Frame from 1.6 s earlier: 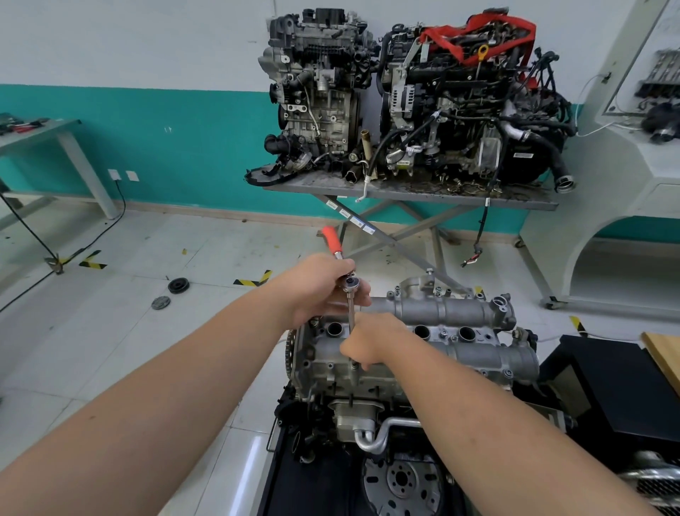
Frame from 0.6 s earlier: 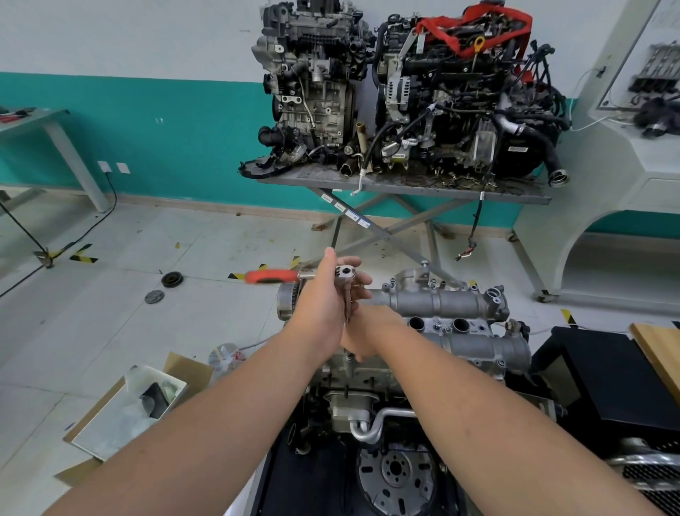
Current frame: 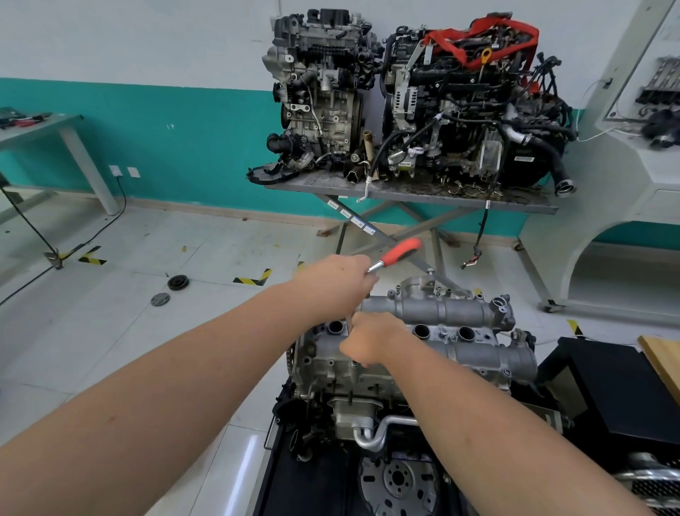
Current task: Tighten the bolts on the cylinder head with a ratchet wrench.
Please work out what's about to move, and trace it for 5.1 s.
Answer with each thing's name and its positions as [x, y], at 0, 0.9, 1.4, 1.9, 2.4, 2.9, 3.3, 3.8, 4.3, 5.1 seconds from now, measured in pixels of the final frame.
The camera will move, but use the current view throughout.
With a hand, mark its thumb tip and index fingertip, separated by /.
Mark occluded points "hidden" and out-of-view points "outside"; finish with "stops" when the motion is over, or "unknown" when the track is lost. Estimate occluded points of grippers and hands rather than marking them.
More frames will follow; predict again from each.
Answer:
red-handled ratchet wrench with extension: [382, 263] [326, 264] [400, 287] [332, 320] [334, 261] [381, 260] [364, 322] [336, 259] [399, 289] [335, 260]
left hand: [371, 272]/[360, 284] [346, 264]/[356, 278] [386, 286]/[361, 292] [362, 273]/[376, 284] [350, 255]/[359, 271] [372, 267]/[371, 284] [384, 289]/[371, 292] [351, 256]/[358, 274] [384, 287]/[357, 293] [348, 256]/[358, 272]
right hand: [359, 345]/[359, 349] [354, 342]/[358, 341] [359, 345]/[360, 348] [352, 336]/[351, 344] [355, 341]/[358, 343] [357, 343]/[356, 342] [351, 334]/[349, 338] [360, 345]/[361, 357] [363, 350]/[362, 360] [357, 346]/[362, 351]

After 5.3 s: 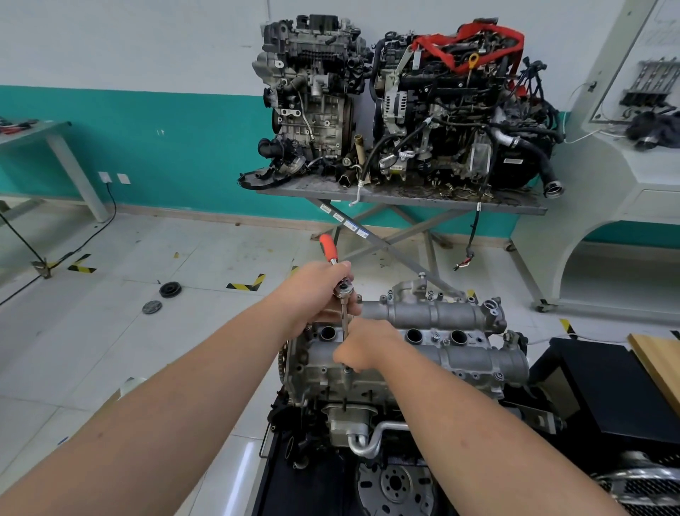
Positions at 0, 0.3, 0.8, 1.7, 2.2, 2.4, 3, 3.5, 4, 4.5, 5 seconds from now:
red-handled ratchet wrench with extension: [335, 263] [387, 278] [316, 323] [350, 266] [350, 245] [355, 249] [415, 242] [470, 214] [451, 187] [434, 199] [438, 200]
left hand: [347, 265]/[353, 280] [371, 286]/[353, 294] [346, 277]/[367, 279] [365, 267]/[360, 298] [359, 243]/[357, 274] [366, 249]/[377, 275] [425, 270]/[440, 277] [487, 237]/[500, 236] [464, 200]/[469, 199] [450, 208]/[450, 209] [455, 207]/[457, 209]
right hand: [352, 353]/[353, 355] [352, 357]/[355, 360] [344, 345]/[345, 350] [342, 361]/[345, 362] [346, 347]/[344, 342] [357, 348]/[353, 351] [398, 339]/[401, 326] [464, 308]/[464, 318] [435, 271]/[436, 272] [431, 273]/[434, 279] [435, 274]/[434, 283]

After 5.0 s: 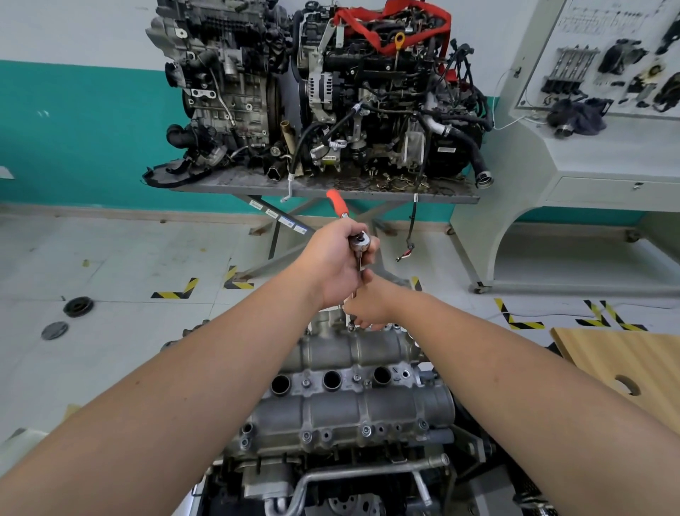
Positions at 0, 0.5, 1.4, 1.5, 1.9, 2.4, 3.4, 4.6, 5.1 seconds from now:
red-handled ratchet wrench with extension: [347, 219] [396, 229] [334, 281] [322, 258] [415, 251] [324, 273] [350, 286] [336, 284] [354, 221]
left hand: [364, 232]/[363, 236] [380, 240]/[374, 256] [363, 269]/[376, 258] [368, 286]/[370, 280] [354, 316]/[346, 328] [355, 307]/[354, 308] [342, 314]/[342, 305] [352, 311]/[347, 296] [352, 299]/[360, 319]
right hand: [352, 304]/[353, 313] [348, 309]/[352, 316] [354, 260]/[329, 257] [336, 257]/[359, 269] [376, 236]/[360, 235] [343, 254]/[327, 242] [331, 253]/[322, 234] [341, 255]/[328, 241] [352, 235]/[345, 245]

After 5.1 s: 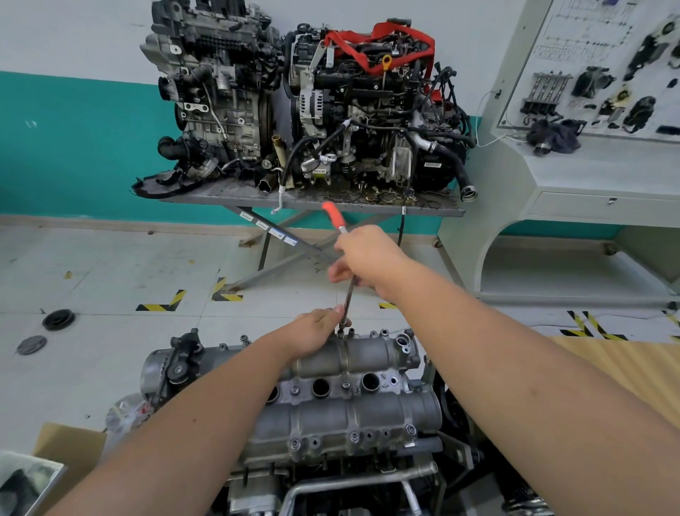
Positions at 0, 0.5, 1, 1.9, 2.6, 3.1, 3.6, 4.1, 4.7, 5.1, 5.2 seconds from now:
red-handled ratchet wrench with extension: [343, 230] [378, 268] [305, 260] [393, 269] [311, 247] [397, 269] [316, 249] [348, 234] [384, 289] [302, 270] [304, 260]
right hand: [341, 243]/[334, 252] [341, 242]/[334, 224] [313, 261]/[326, 239] [355, 241]/[339, 234] [326, 250]/[337, 250] [364, 240]/[346, 233] [322, 261]/[344, 240] [336, 254]/[332, 258] [345, 251]/[348, 224] [321, 260]/[328, 250] [309, 256]/[332, 245]

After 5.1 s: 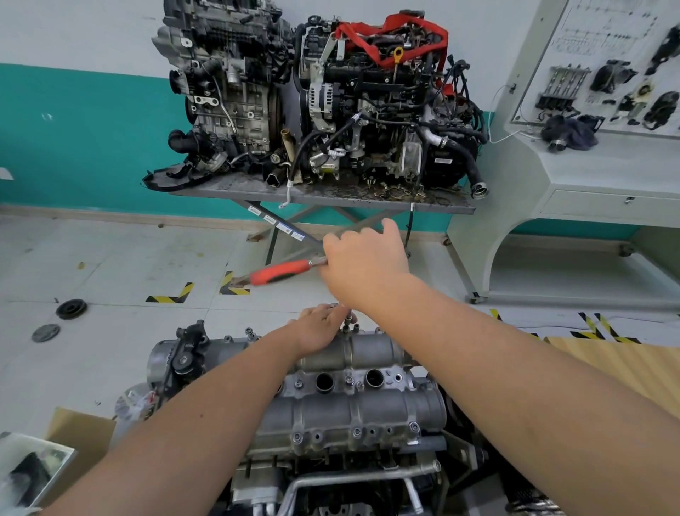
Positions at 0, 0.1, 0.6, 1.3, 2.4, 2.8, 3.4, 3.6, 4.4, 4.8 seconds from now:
red-handled ratchet wrench with extension: [308, 264] [310, 253] [412, 264] [314, 239] [309, 253] [315, 240] [392, 270] [333, 289] [330, 233] [403, 261]
right hand: [327, 254]/[334, 244] [315, 250]/[339, 239] [365, 243]/[358, 238] [332, 243]/[339, 239] [319, 257]/[330, 235] [334, 246]/[334, 252] [353, 238]/[343, 227] [349, 256]/[332, 241] [336, 236]/[334, 254] [366, 239]/[367, 238]

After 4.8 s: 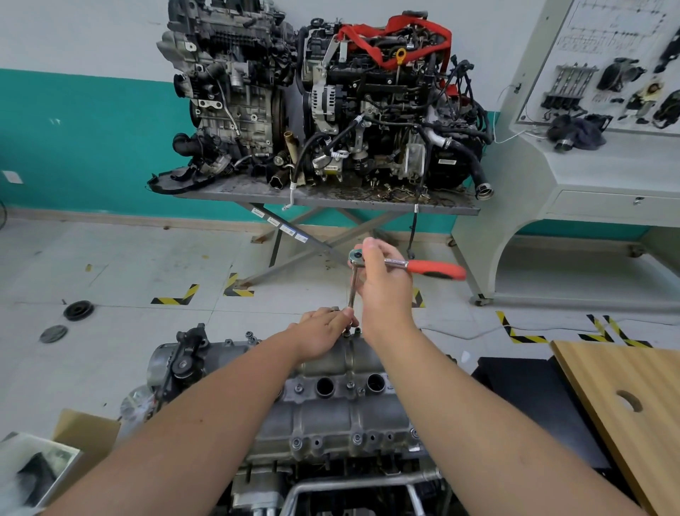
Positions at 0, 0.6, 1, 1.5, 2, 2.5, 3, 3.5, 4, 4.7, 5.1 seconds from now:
red-handled ratchet wrench with extension: [404, 265] [317, 257] [343, 236] [381, 276] [304, 263] [348, 236] [387, 294] [312, 269] [350, 237] [326, 281] [315, 275]
left hand: [347, 310]/[355, 331] [349, 311]/[359, 330] [350, 312]/[358, 326] [344, 311]/[346, 334] [347, 310]/[351, 315] [350, 315]/[357, 327] [348, 313]/[354, 329] [344, 313]/[346, 326] [350, 315]/[358, 328] [348, 313]/[353, 325] [344, 316]/[354, 321]
right hand: [366, 243]/[367, 242] [327, 258]/[340, 238] [341, 244]/[335, 254] [348, 250]/[348, 230] [316, 259]/[327, 241] [342, 254]/[337, 259] [362, 259]/[351, 240] [314, 273]/[329, 243] [342, 255]/[338, 260] [352, 271]/[341, 260] [325, 269]/[329, 255]

